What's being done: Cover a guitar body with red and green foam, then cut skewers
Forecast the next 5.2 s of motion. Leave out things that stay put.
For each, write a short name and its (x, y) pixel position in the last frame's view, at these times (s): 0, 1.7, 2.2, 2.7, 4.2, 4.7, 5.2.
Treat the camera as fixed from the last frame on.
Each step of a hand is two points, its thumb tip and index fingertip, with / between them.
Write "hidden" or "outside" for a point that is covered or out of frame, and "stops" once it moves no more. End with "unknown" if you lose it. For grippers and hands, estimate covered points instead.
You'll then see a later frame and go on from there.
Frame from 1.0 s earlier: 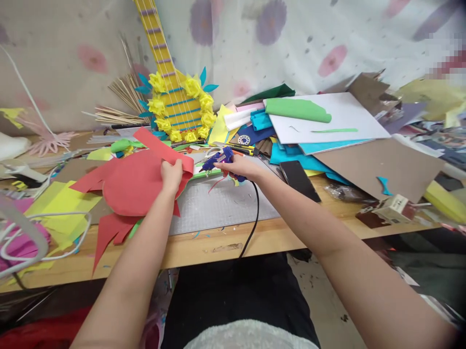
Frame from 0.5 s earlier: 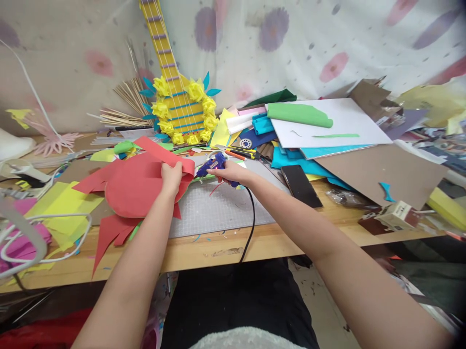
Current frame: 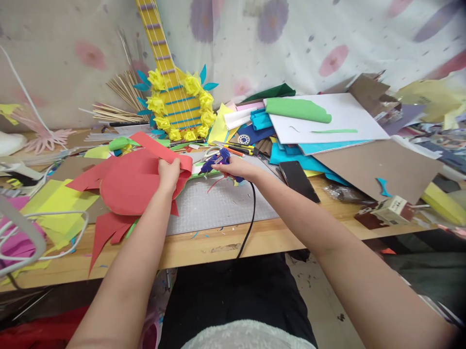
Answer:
blue hot glue gun: (218, 159) (263, 155) (255, 155) (258, 152) (262, 147) stops
right hand: (211, 167)/(224, 174) (256, 160)/(266, 165) (248, 161)/(259, 167) (250, 158)/(261, 165) (255, 153)/(265, 160) (252, 151)/(264, 156) (252, 152)/(263, 156)

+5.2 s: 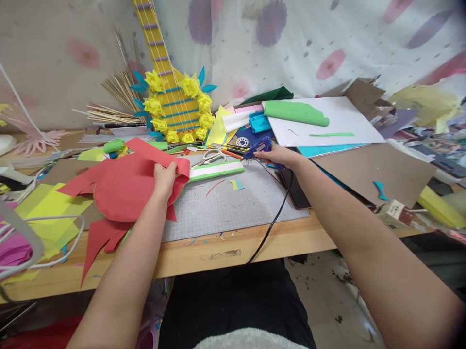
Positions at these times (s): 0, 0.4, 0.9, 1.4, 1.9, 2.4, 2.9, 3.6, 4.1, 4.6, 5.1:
blue hot glue gun: (260, 147) (257, 147) (244, 147) (228, 150) (235, 149) (224, 151) (210, 153) (203, 153) (205, 153) (215, 152) (269, 152)
right hand: (251, 155)/(263, 159) (249, 154)/(261, 159) (237, 156)/(246, 160) (221, 158)/(233, 162) (229, 157)/(239, 163) (218, 158)/(226, 162) (205, 159)/(213, 162) (196, 162)/(206, 164) (200, 161)/(208, 163) (210, 160)/(219, 163) (259, 153)/(260, 161)

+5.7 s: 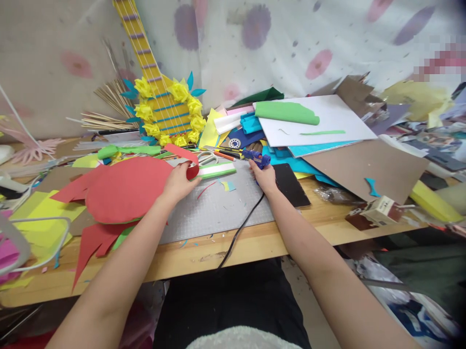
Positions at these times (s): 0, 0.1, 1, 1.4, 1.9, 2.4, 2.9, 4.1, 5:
red foam-covered guitar cutout: (131, 189) (131, 189) (126, 194) (124, 192) (124, 192) (124, 192) (124, 192) (123, 192) (117, 189)
left hand: (200, 177)/(193, 164) (200, 180)/(195, 164) (199, 187)/(196, 164) (175, 176)/(171, 167) (181, 178)/(173, 167) (192, 176)/(192, 162) (214, 189)/(210, 173) (211, 186)/(207, 174) (198, 188)/(197, 173)
right hand: (250, 160)/(251, 166) (250, 161)/(251, 166) (245, 162)/(247, 150) (179, 186)/(177, 173) (203, 187)/(206, 171) (218, 186)/(222, 170) (218, 185)/(222, 171) (210, 185)/(211, 173) (221, 174)/(219, 168)

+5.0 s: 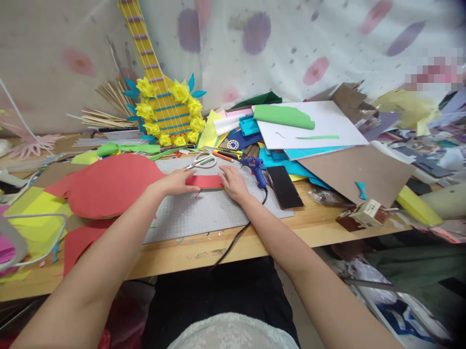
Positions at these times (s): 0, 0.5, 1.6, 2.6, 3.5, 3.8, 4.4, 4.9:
red foam-covered guitar cutout: (118, 186) (116, 182) (113, 193) stops
blue hot glue gun: (253, 165) (253, 165) (253, 165) (253, 165) (240, 161) (236, 160) (225, 157) (247, 150)
long translucent glue stick: hidden hidden hidden (278, 142) (290, 155) (294, 156) (275, 167) (299, 169)
left hand: (196, 187)/(196, 172) (186, 172)/(185, 172) (146, 147)/(144, 150) (223, 167)/(222, 165) unknown
right hand: (219, 174)/(217, 168) (226, 169)/(221, 172) (223, 169)/(220, 172) (265, 139)/(248, 147) (276, 149)/(275, 155) (275, 151)/(274, 156) (237, 155)/(245, 158) (241, 155)/(241, 159)

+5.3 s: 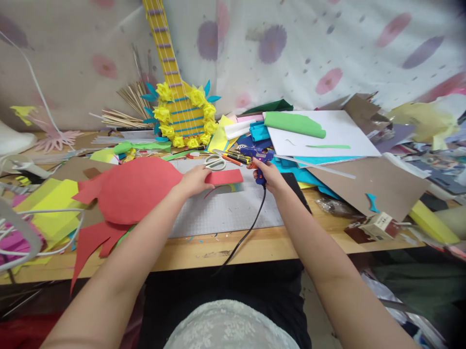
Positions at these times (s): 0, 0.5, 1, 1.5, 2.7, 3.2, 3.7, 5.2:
red foam-covered guitar cutout: (140, 190) (155, 188) stops
blue hot glue gun: (258, 156) (253, 157) (244, 162) (240, 158) (202, 146) (199, 148) (197, 148) (200, 144)
long translucent glue stick: (315, 167) (307, 164) (291, 169) (286, 167) (247, 129) (241, 121) (238, 118) (243, 124)
left hand: (214, 187)/(212, 175) (199, 169)/(200, 163) (190, 180)/(181, 164) (189, 168)/(185, 162) (180, 170)/(185, 168) stops
right hand: (252, 156)/(252, 163) (245, 159)/(246, 164) (237, 166)/(238, 172) (235, 161)/(234, 165) (197, 153)/(205, 160) (194, 156)/(207, 164) (192, 157)/(206, 162) (194, 152)/(205, 158)

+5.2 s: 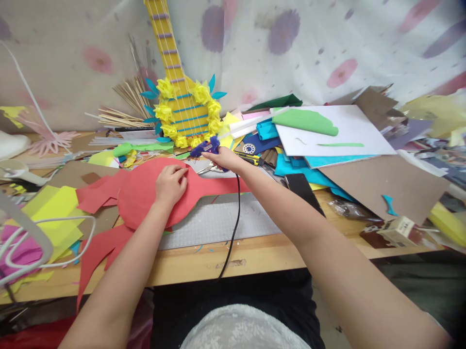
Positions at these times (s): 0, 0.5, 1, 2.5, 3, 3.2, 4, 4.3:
blue hot glue gun: (208, 147) (230, 154) (244, 157) (245, 161) (247, 160) (248, 160) (227, 170) (227, 170)
long translucent glue stick: (253, 123) (281, 158) (294, 165) (295, 167) (297, 169) (297, 168) (273, 146) (273, 144)
left hand: (183, 176)/(189, 171) (189, 175)/(189, 166) (184, 172)/(183, 157) (179, 159)/(177, 161) (192, 175)/(195, 164) (189, 174)/(193, 161) (251, 156)/(243, 161) (251, 158)/(245, 162)
right hand: (200, 155)/(211, 160) (222, 155)/(225, 164) (238, 159)/(238, 168) (238, 162)/(239, 173) (242, 162)/(241, 173) (242, 163)/(241, 173) (224, 177)/(229, 181) (225, 178)/(227, 184)

